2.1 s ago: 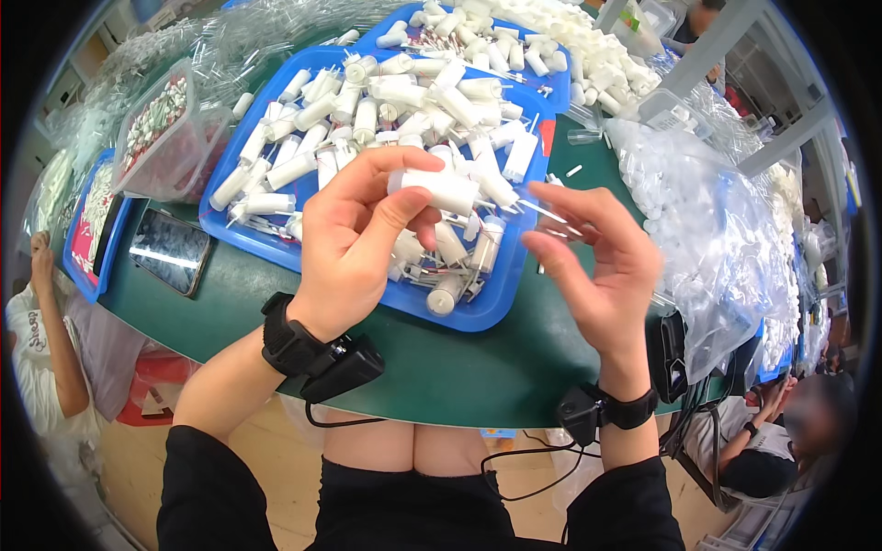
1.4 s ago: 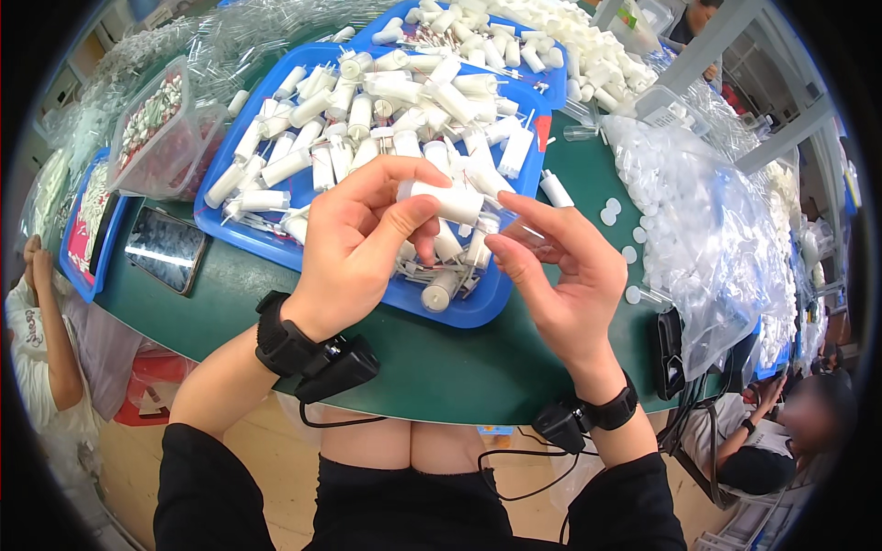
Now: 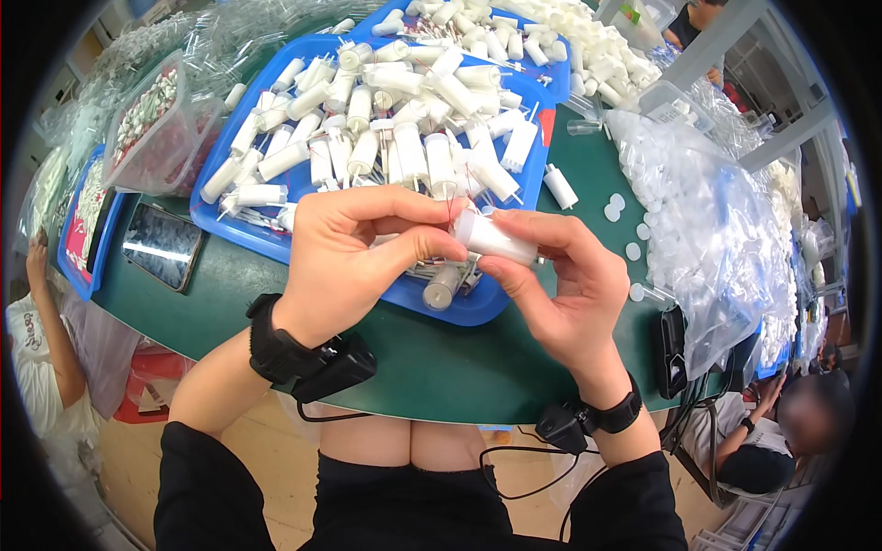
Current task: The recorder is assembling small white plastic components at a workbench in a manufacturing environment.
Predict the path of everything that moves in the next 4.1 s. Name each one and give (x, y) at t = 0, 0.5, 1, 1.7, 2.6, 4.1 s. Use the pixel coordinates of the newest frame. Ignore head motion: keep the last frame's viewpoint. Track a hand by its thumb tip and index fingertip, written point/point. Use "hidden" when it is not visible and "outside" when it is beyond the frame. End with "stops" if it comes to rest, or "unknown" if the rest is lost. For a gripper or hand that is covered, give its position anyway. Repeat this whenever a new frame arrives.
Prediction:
white cylindrical component with cap and wires: (496, 238) (499, 237) (510, 236) (508, 265) (500, 253) (565, 264)
clear plastic tube: (513, 244) (511, 241) (520, 240) (517, 267) (509, 256) (565, 267)
left hand: (444, 238)/(453, 204) (439, 242)/(454, 218) (448, 247)/(468, 212) (440, 263)/(466, 249) (435, 255)/(462, 233) (447, 233)/(471, 195)
right hand: (492, 258)/(509, 220) (495, 261)/(508, 214) (500, 267)/(515, 216) (493, 277)/(514, 237) (491, 270)/(514, 233) (574, 223)/(569, 289)

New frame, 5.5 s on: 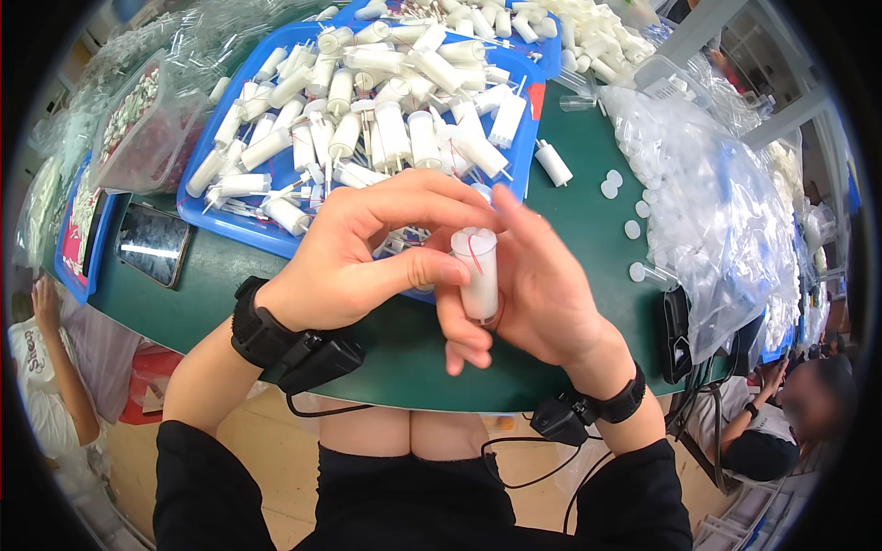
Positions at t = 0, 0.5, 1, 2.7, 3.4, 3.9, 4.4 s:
white cylindrical component with cap and wires: (477, 273) (480, 264) (535, 94) hidden hidden hidden hidden
clear plastic tube: (478, 282) (479, 273) (536, 101) hidden hidden hidden hidden
translucent cap with wire leads: hidden hidden hidden (294, 143) (363, 63) (403, 140) (422, 158)
white plastic cylinder: hidden hidden hidden hidden hidden (526, 166) (518, 192)
left hand: (453, 275)/(482, 232) (459, 261)/(489, 222) (283, 154)/(288, 127) (292, 159)/(278, 133) (343, 61)/(397, 56) (399, 150)/(421, 124) (410, 180)/(419, 137)
right hand: (520, 182)/(434, 273) (496, 197)/(439, 259) (535, 32)/(507, 111) unknown

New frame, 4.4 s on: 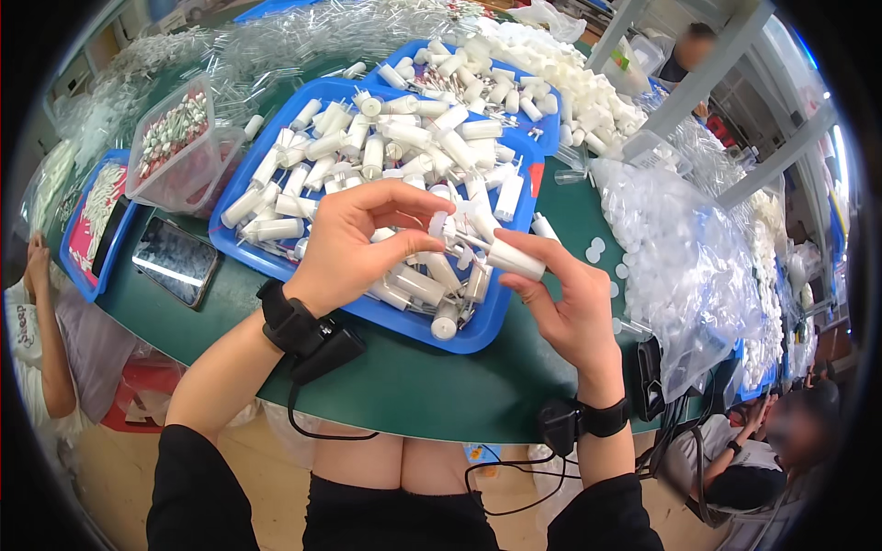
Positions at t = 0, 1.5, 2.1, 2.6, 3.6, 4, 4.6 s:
translucent cap with wire leads: (442, 227) (418, 217) (427, 233) (424, 263) (417, 222) (419, 224) (436, 247)
white plastic cylinder: (517, 260) (455, 223) (463, 241) (461, 275) (454, 231) (454, 233) (470, 258)
clear plastic tube: (569, 176) (567, 176) (559, 211) (540, 277) (527, 254) (505, 254) (501, 274)
left hand: (430, 244)/(442, 210) (428, 243)/(436, 201) (442, 258)/(449, 216) (401, 228)/(449, 245) (438, 240)/(455, 210) (441, 240)/(447, 215) (449, 263)/(467, 238)
right hand: (507, 278)/(508, 236) (576, 184)/(570, 164) (493, 255)/(521, 246) (476, 297)/(517, 285) (499, 261)/(507, 243) (474, 270)/(489, 239) (466, 282)/(486, 250)

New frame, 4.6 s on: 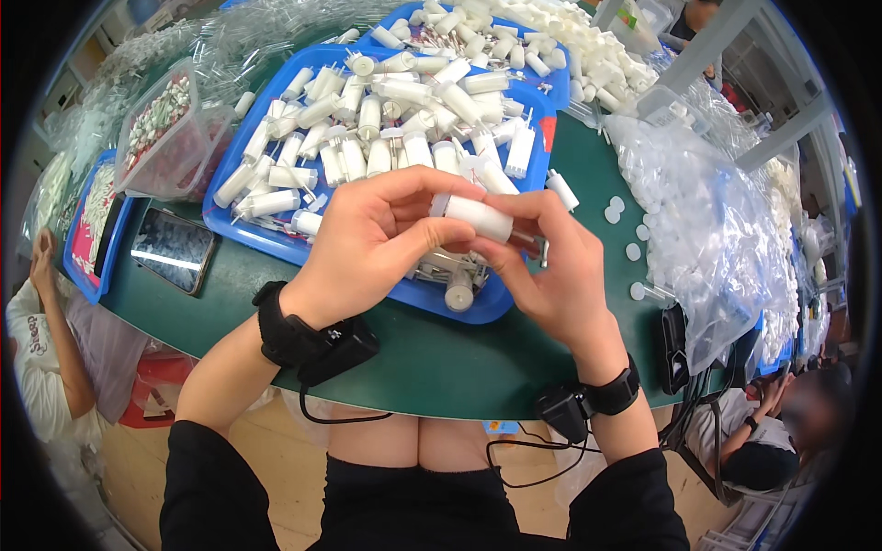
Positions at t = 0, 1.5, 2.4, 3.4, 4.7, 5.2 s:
translucent cap with wire leads: (441, 207) (465, 207) (469, 216) (469, 229) (563, 219) (563, 227)
white plastic cylinder: (480, 218) (510, 217) (508, 231) (505, 239) (557, 232) (559, 242)
clear plastic tube: (515, 234) (527, 222) (516, 235) (513, 242) (555, 236) (557, 245)
left hand: (456, 224)/(475, 195) (446, 221)/(470, 179) (440, 227)/(467, 198) (442, 229)/(456, 209) (464, 230)/(468, 162) (460, 226)/(471, 180)
right hand: (477, 245)/(497, 208) (489, 238)/(514, 197) (499, 244)/(514, 202) (480, 254)/(500, 218) (574, 202)/(559, 263) (565, 198)/(563, 269)

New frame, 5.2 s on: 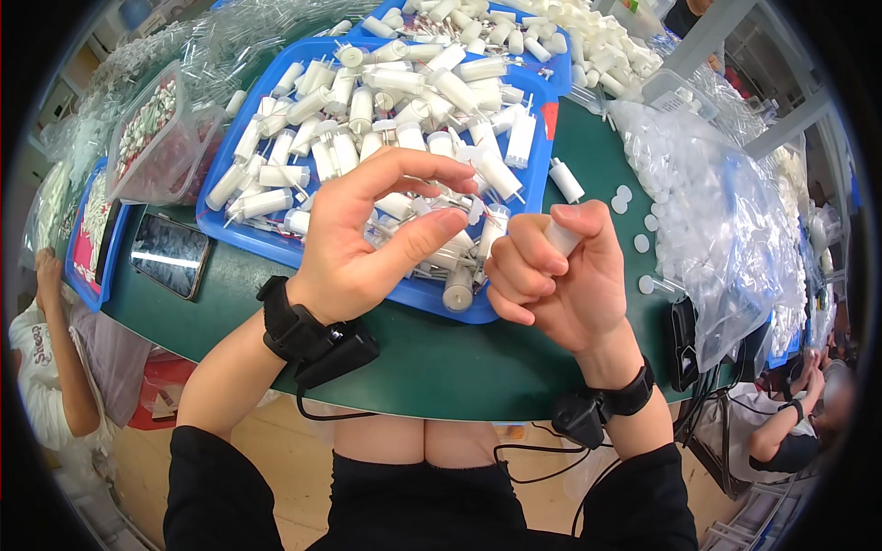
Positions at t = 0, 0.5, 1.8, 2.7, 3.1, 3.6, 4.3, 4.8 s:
translucent cap with wire leads: (565, 220) (478, 231) hidden hidden hidden hidden hidden hidden
white plastic cylinder: (561, 237) (484, 266) (460, 87) hidden hidden hidden hidden hidden
clear plastic tube: (560, 240) (485, 275) (462, 92) hidden hidden hidden hidden hidden
translucent cap with wire leads: hidden hidden hidden hidden (381, 113) (414, 146) (424, 157) (437, 175)
left hand: (454, 223)/(464, 173) (470, 257)/(489, 226) (227, 169)/(229, 156) (292, 203)/(318, 190) (372, 143)/(382, 96) (408, 166)/(421, 125) (412, 164)/(428, 132) (430, 187)/(438, 153)
right hand: (567, 190)/(566, 266) (562, 173)/(444, 276) (426, 15)/(439, 31) (599, 155)/(586, 153) (601, 121)/(599, 101) (544, 51)/(558, 49) (534, 208)/(526, 168) (535, 222)/(529, 183)

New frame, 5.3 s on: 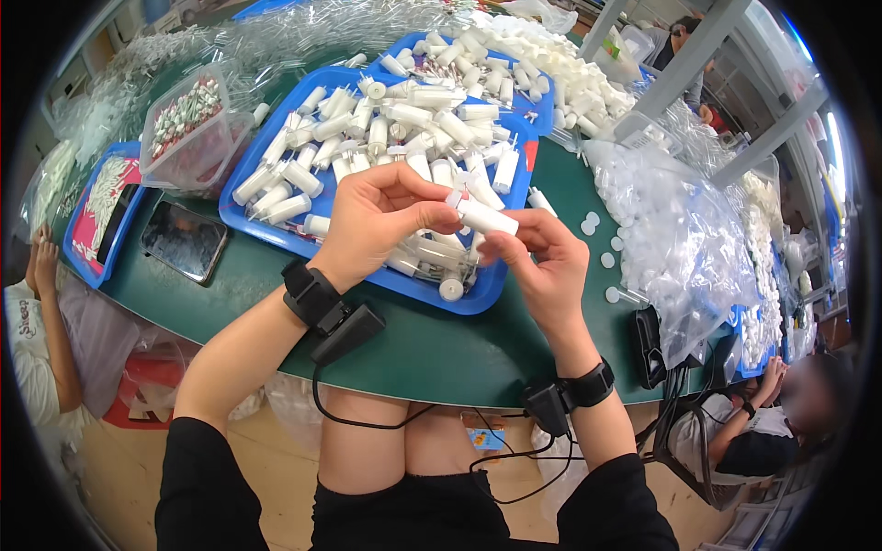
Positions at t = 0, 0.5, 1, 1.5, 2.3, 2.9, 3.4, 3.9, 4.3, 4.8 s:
translucent cap with wire leads: (453, 201) (453, 206) (436, 201) (420, 192) (415, 184) (429, 198) (452, 201) (452, 216) stops
white plastic cylinder: (488, 219) (489, 227) (467, 216) (453, 195) (447, 187) (457, 206) (475, 209) (474, 223) stops
clear plastic tube: hidden hidden hidden hidden (517, 206) (484, 213) (490, 214) (482, 226) stops
left hand: (443, 211)/(439, 195) (444, 220)/(444, 203) (442, 223)/(449, 183) (441, 210)/(438, 178) (433, 190)/(438, 170) (442, 207)/(452, 190) (441, 221)/(453, 192) (436, 224)/(459, 204) (442, 224)/(449, 192) (444, 228)/(456, 198)
right hand: (493, 241)/(499, 214) (497, 244)/(505, 215) (508, 228)/(512, 202) (556, 141)/(569, 136) (490, 217)/(498, 183) (484, 229)/(486, 195) (476, 233)/(478, 200) (480, 233)/(479, 208) (478, 234)/(478, 197) (481, 232)/(482, 196)

